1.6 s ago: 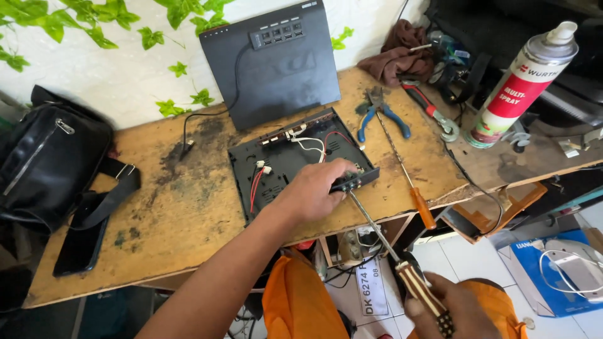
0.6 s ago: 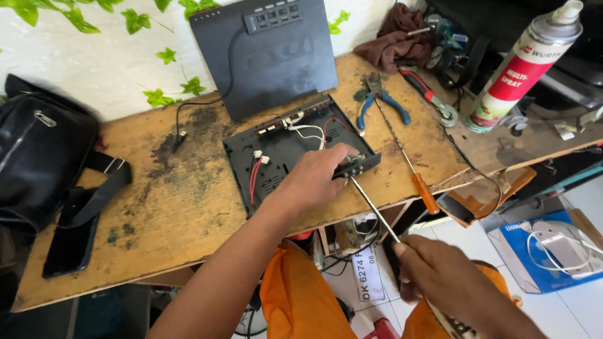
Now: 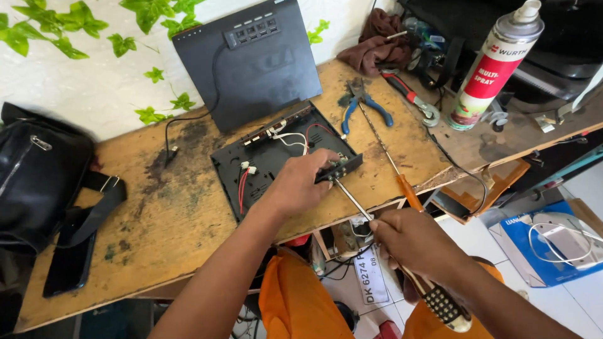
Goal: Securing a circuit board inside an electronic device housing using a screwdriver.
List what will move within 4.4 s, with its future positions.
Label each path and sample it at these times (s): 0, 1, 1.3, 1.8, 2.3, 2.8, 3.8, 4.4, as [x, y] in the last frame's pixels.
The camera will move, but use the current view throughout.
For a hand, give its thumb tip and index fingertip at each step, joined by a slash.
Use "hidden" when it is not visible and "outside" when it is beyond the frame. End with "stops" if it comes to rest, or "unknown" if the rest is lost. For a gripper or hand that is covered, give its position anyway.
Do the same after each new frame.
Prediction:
left hand: [329, 184]/[336, 161] [315, 178]/[332, 164] [314, 173]/[334, 164] [313, 172]/[333, 164] [314, 172]/[332, 163] [310, 171]/[328, 159] [404, 246]/[397, 247] [315, 185]/[320, 175]
right hand: [372, 222]/[379, 249] [366, 223]/[373, 231] [362, 215]/[367, 224] [357, 208]/[363, 217] [356, 205]/[360, 216] [351, 211]/[361, 212] [447, 283]/[423, 266] [423, 287]/[428, 260]

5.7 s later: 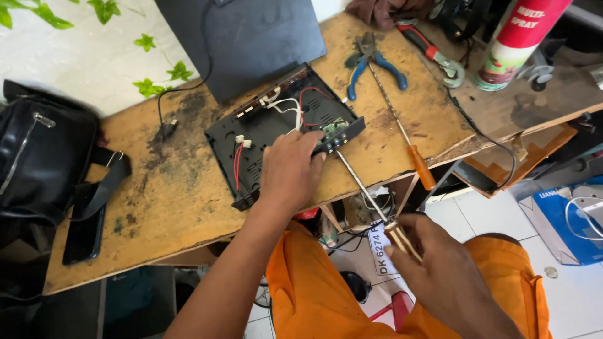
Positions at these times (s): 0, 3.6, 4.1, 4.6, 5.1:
open black device housing with circuit board and wires: [281, 133] [300, 130] [284, 133] stops
left hand: [321, 153]/[321, 136] [351, 146]/[343, 111] [337, 148]/[337, 132] [338, 148]/[336, 128] [339, 147]/[332, 126]

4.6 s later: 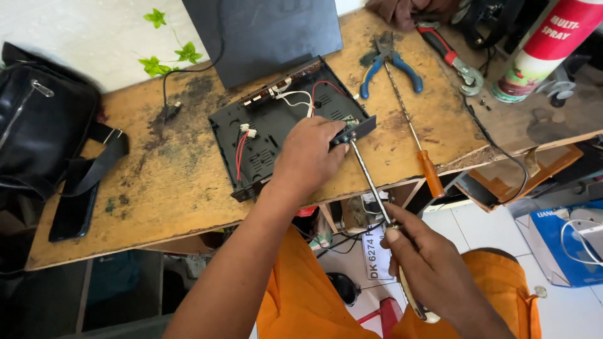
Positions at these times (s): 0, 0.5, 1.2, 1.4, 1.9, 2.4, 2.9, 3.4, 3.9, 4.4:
long screwdriver with brown and cream handle: [392, 229] [393, 227] [394, 227] [394, 228] [396, 225] [395, 226] [393, 228] [400, 214] [402, 205] [398, 206]
right hand: [391, 233]/[385, 205] [393, 230]/[385, 203] [394, 230]/[387, 202] [393, 230]/[387, 201] [398, 228]/[389, 200] [396, 229]/[387, 201] [404, 226]/[389, 203] [387, 200]/[390, 235] [393, 188]/[383, 209] [389, 178]/[380, 198]

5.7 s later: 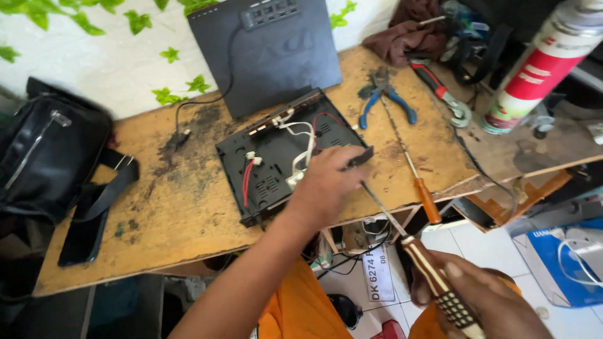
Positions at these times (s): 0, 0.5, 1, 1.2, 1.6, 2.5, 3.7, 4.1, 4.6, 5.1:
long screwdriver with brown and cream handle: [409, 242] [411, 240] [414, 236] [410, 239] [413, 239] [418, 233] [416, 232] [414, 236] [417, 233] [422, 227]
left hand: [356, 178]/[366, 166] [336, 178]/[336, 161] [336, 177]/[338, 155] [337, 175]/[340, 157] [341, 176]/[340, 155] [345, 170]/[346, 146] stops
right hand: [447, 261]/[414, 254] [432, 264]/[426, 248] [437, 274]/[433, 239] [440, 270]/[433, 247] [451, 265]/[425, 241] [445, 276]/[435, 239] [462, 277]/[458, 265] [449, 269]/[440, 258] [445, 264]/[435, 244] [505, 259]/[477, 244]

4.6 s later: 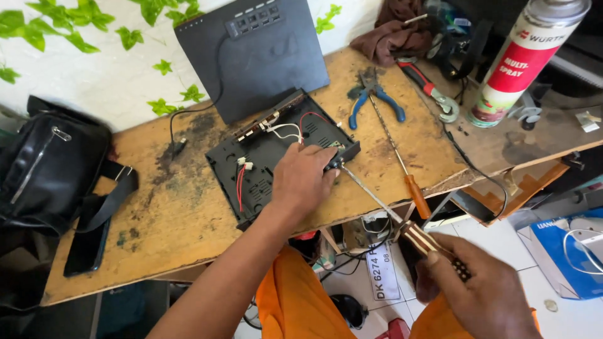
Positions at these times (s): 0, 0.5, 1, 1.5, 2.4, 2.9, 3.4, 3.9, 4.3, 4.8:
long screwdriver with brown and cream handle: [406, 228] [411, 222] [417, 215] [420, 216] [409, 226] [413, 228] [416, 223] [424, 230] [420, 224] [425, 219]
right hand: [434, 257]/[424, 238] [492, 249]/[465, 236] [460, 252]/[475, 229] [467, 247]/[481, 218] [433, 261]/[438, 236] [433, 253]/[437, 224] [430, 250]/[433, 223] [423, 262]/[428, 241] [405, 230]/[415, 225] [414, 213]/[408, 219]

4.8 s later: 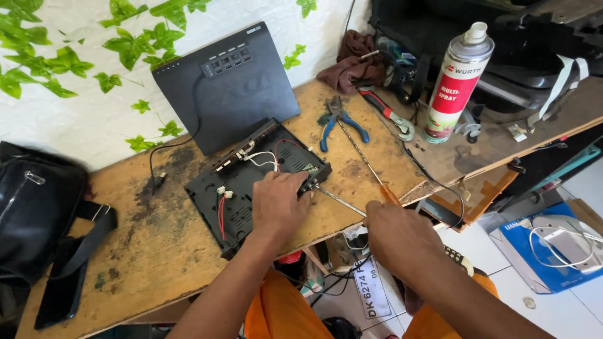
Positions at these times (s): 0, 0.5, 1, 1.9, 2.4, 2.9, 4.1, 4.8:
long screwdriver with brown and cream handle: [394, 229] [391, 232] [390, 226] [367, 216] [379, 270] [392, 324] [371, 250] [373, 248]
left hand: [311, 194]/[306, 173] [310, 194]/[306, 176] [311, 193]/[307, 177] [310, 195]/[308, 184] [308, 210]/[308, 197] [340, 239]/[347, 254] [299, 196]/[298, 182] [298, 195]/[299, 181]
right hand: [384, 224]/[380, 231] [364, 225]/[365, 229] [361, 219]/[359, 217] [335, 206]/[339, 209] unknown

